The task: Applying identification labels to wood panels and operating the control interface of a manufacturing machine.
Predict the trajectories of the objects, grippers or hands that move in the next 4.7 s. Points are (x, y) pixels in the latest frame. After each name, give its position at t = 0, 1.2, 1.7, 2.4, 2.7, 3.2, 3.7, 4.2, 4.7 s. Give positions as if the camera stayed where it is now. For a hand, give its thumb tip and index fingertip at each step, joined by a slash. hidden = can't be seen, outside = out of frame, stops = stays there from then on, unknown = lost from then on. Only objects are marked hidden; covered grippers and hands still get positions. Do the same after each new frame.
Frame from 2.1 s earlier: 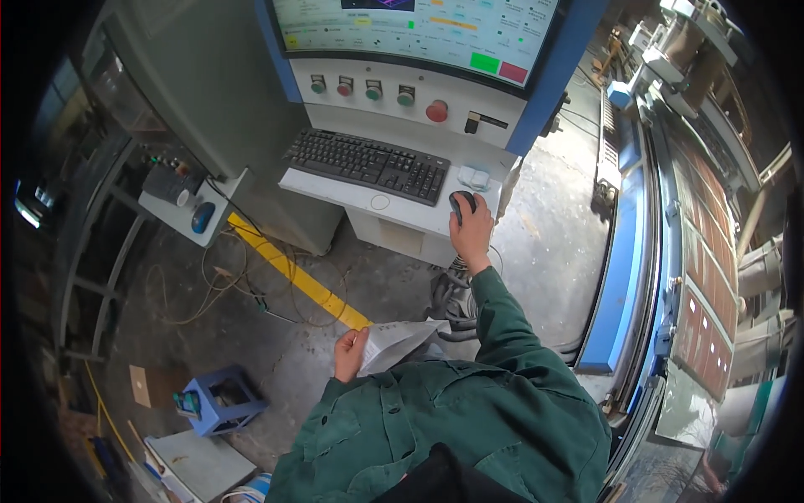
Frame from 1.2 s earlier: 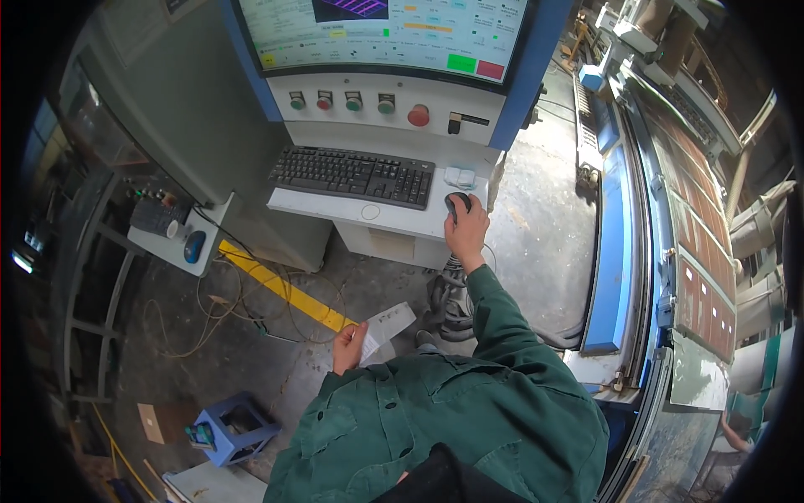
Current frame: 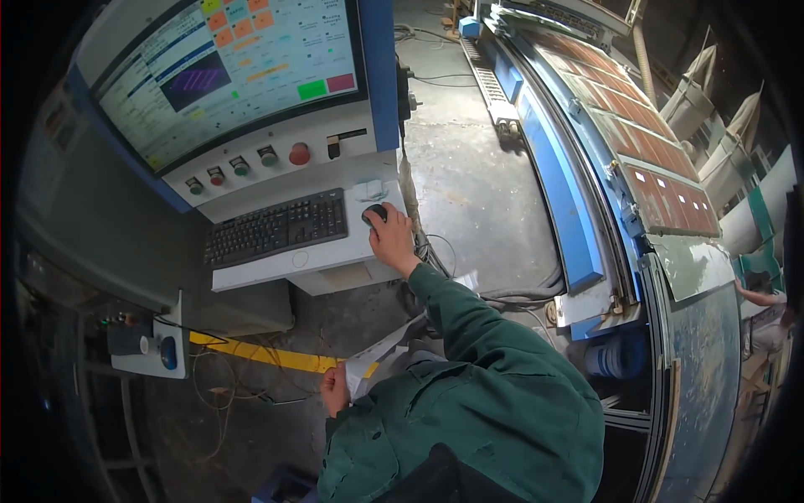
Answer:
long white strip of labels: (374, 356) (370, 356) (376, 378) (500, 304) (583, 240) (585, 189) (566, 130) (564, 103) (556, 89)
left hand: (338, 366)/(344, 374) (336, 369)/(345, 377) (345, 372)/(352, 381) (500, 287)/(490, 293) (569, 235)/(568, 231) (558, 176)/(555, 173) (555, 123)/(552, 126) (520, 82)/(518, 83) (489, 63)/(486, 63)
right hand: (376, 233)/(368, 213) (375, 232)/(368, 213) (376, 227)/(386, 200) (515, 295)/(511, 298) (600, 243)/(598, 243) (613, 203)/(612, 203) (580, 137)/(579, 138) (598, 121)/(597, 121) (597, 103)/(597, 103)

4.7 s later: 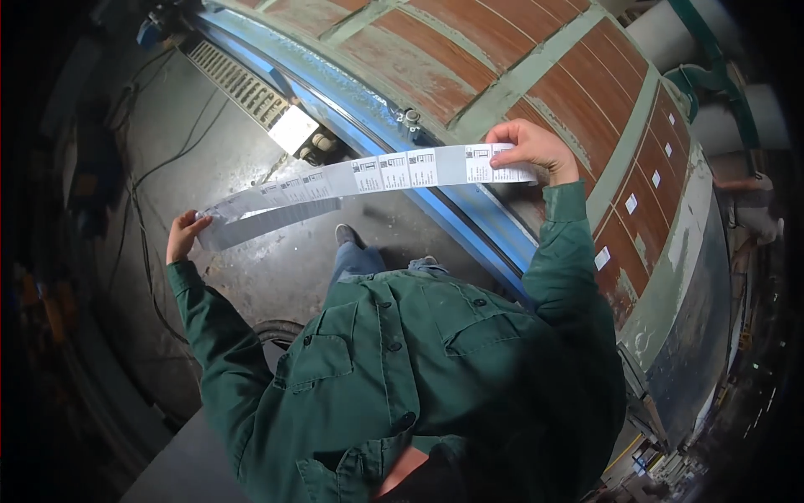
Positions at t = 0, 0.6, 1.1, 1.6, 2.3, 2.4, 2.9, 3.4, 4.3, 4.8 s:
long white strip of labels: (364, 175) (355, 129) (384, 120) (393, 115) (402, 119) (391, 132) (389, 166) (459, 173) (475, 161) (447, 144)
left hand: (208, 219)/(206, 220) (346, 140)/(362, 126) (350, 127)/(355, 124) (346, 115)/(348, 113) (384, 119)/(392, 115) (393, 129)/(395, 130) (401, 162)/(405, 161) (462, 168)/(460, 165) (476, 154)/(476, 153) (452, 142)/(458, 143)
right hand: (494, 166)/(489, 156) (365, 126)/(357, 108) (421, 120)/(421, 104) (449, 121)/(449, 103) (428, 121)/(429, 98) (411, 132)/(409, 110) (415, 167)/(417, 146) (506, 178)/(516, 161) (593, 192)/(614, 190) (473, 144)/(472, 128)

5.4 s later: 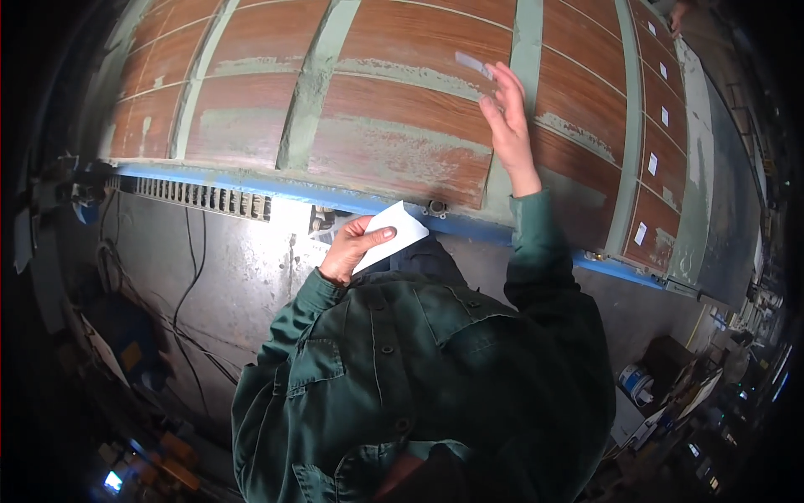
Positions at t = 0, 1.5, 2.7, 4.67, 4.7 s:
long white strip of labels: (391, 234) (381, 255) (359, 240) (347, 210) (350, 207)
small white printed label: (474, 64) (523, 32) (433, 157) (430, 146) (430, 146)
left hand: (390, 234)/(395, 224) (378, 256)/(382, 248) (358, 242)/(362, 235) (346, 203)/(351, 186) (348, 201)/(354, 182)
right hand: (483, 101)/(492, 71) (494, 54)/(523, 42) (429, 136)/(461, 97) (357, 190)/(336, 178) (359, 189)/(336, 178)

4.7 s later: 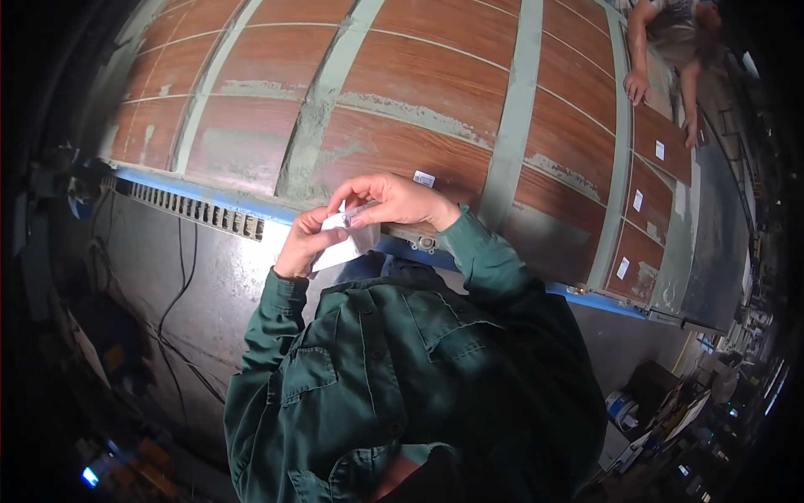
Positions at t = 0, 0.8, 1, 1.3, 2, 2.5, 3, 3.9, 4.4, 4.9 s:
long white strip of labels: (345, 241) (337, 202) (350, 193) (351, 194) (348, 181) (353, 189) (346, 191) (402, 221) (478, 220) (474, 205)
small white printed label: (350, 214) (421, 15) (490, 30) (462, 69) stops
small brown wood panel: (634, 269) (634, 269) (634, 269) (634, 269) (634, 269) (634, 269) (634, 269) (634, 269) (612, 260) (629, 266)
left hand: (344, 235)/(350, 217) (336, 203)/(336, 195) (338, 201)/(339, 195) (339, 202)/(341, 197) (353, 183)/(353, 179) (332, 207)/(331, 201) (334, 209)/(329, 202) (401, 224)/(401, 219) (471, 219)/(468, 212) (466, 201)/(464, 196)
right hand: (355, 225)/(335, 213) (412, 49)/(421, 23) (477, 56)/(490, 36) (458, 64)/(457, 58) (421, 104)/(423, 78) (391, 145)/(395, 147) (361, 174)/(364, 171) (639, 267)/(640, 269) (648, 249)/(649, 266) (670, 254)/(660, 268)

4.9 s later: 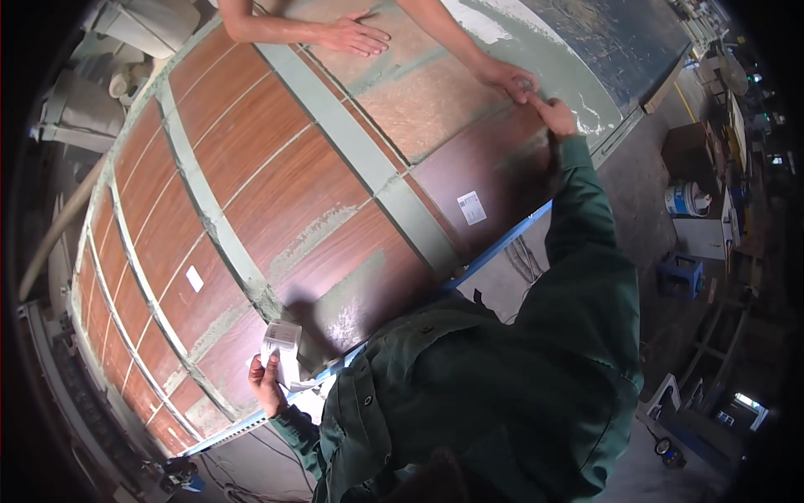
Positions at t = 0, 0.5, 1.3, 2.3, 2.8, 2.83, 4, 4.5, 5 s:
long white strip of labels: (281, 350) (285, 337) (288, 347) (285, 344) (285, 353) (285, 354) (294, 360) (316, 337) (292, 435)
small brown wood panel: (486, 180) (487, 28) outside stops
left hand: (271, 359)/(269, 356) (278, 343)/(276, 342) (282, 352)/(280, 355) (287, 357)/(283, 359) (280, 367)/(279, 368) (280, 367)/(278, 367) (296, 369)/(294, 369) (314, 332)/(310, 322) (300, 454)/(292, 445)
right hand: (527, 95)/(543, 111) outside outside outside outside outside (391, 18)/(378, 18) (316, 323)/(295, 314) (285, 416)/(283, 409)

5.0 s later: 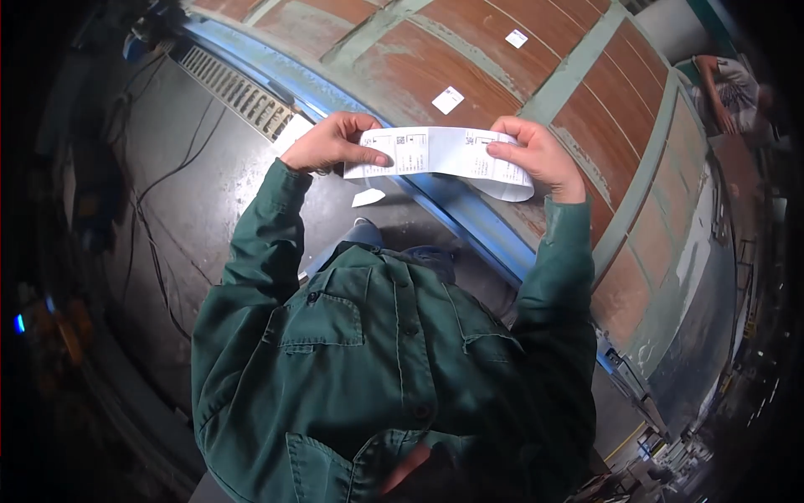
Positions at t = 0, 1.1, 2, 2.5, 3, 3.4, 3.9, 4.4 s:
long white strip of labels: (433, 152) (311, 121) (385, 45) (393, 44) (386, 43) (389, 32) (378, 28) (362, 34)
small white printed label: hidden (321, 92) outside (562, 12) (533, 23) (530, 12) stops
left hand: (385, 163)/(389, 150) (311, 114)/(321, 104) (381, 34)/(380, 36) (390, 39)/(391, 40) (380, 37)/(378, 39) (393, 29)/(387, 34) (340, 42)/(340, 41) (350, 37)/(349, 37)
right hand: (489, 149)/(488, 146) (329, 110)/(313, 87) outside (572, 21)/(574, 20) (526, 26)/(552, 21) (469, 3)/outside (426, 7)/(432, 9) (372, 26)/(372, 27)

